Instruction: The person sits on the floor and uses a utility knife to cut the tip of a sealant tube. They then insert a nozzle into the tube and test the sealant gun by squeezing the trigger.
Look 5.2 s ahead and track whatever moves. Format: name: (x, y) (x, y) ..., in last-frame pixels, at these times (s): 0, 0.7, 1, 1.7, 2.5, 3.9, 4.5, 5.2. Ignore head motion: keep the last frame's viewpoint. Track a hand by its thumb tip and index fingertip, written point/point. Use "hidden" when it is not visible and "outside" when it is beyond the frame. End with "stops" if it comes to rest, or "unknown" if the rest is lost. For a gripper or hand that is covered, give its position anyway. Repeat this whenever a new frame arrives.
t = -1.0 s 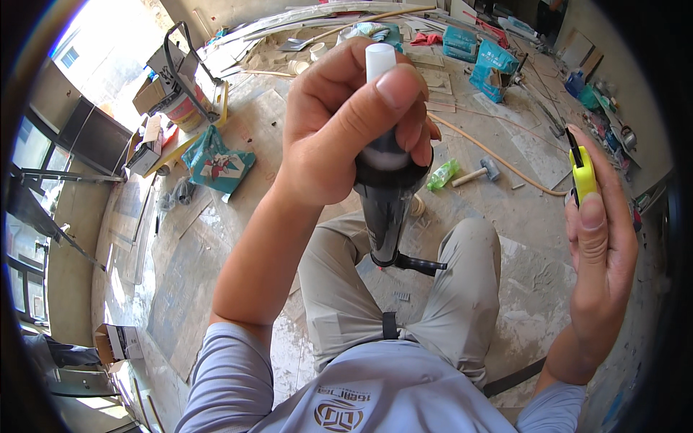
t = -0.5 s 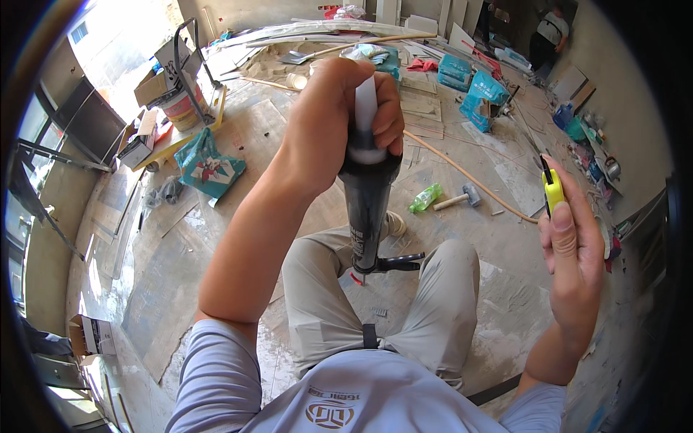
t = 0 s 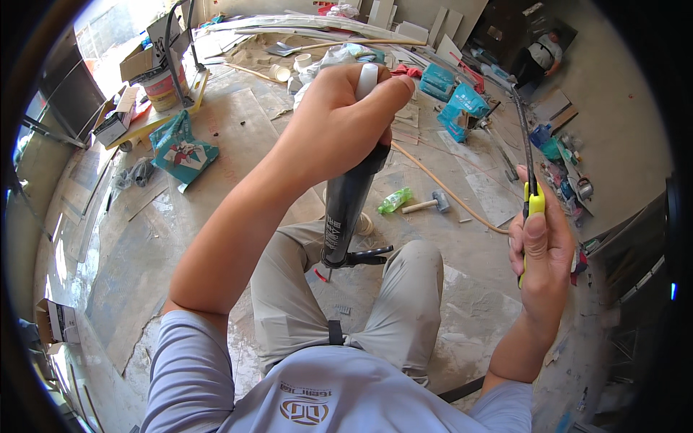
black sealant gun with white nozzle: (353, 182) (375, 189) (377, 200) (391, 110) (403, 204) (403, 219) (398, 220) (400, 235)
yellow and black utility knife: (533, 199) (518, 200) (516, 199) (500, 180) (513, 170) (531, 186) (524, 205) (482, 186)
left hand: (397, 80)/(385, 118) (430, 114)/(431, 112) (443, 110)/(430, 98) (441, 94)/(431, 86) (440, 127)/(450, 130) (441, 147)/(453, 159) (437, 162)/(447, 144) (455, 216)/(446, 174)
right hand: (536, 214)/(525, 172) (536, 202)/(500, 181) (537, 198)/(494, 180) (519, 176)/(476, 163) (529, 164)/(479, 153) (550, 169)/(507, 163) (530, 190)/(496, 174) (416, 194)/(421, 149)

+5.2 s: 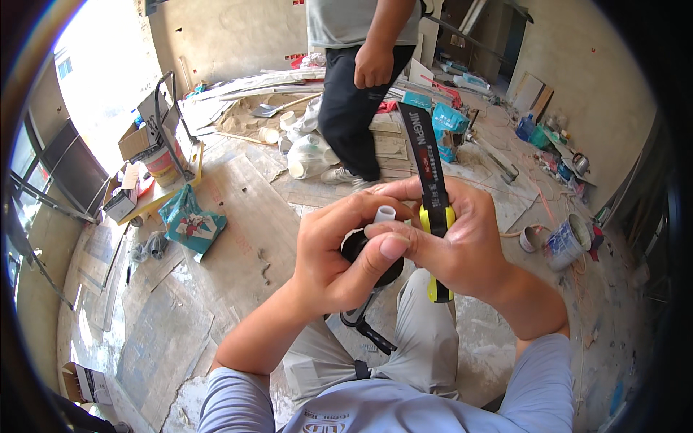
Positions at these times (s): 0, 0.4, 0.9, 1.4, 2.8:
yellow and black utility knife: (436, 212) (448, 230) (456, 231) (449, 232) (470, 235)
left hand: (409, 246)/(401, 213) (426, 267)/(413, 239) (434, 261)/(424, 243) (422, 274)/(409, 242) (407, 232)/(403, 217)
right hand: (380, 236)/(380, 197) (394, 266)/(399, 218) (404, 268)/(400, 221) (397, 267)/(387, 215) (460, 215)/(446, 213)

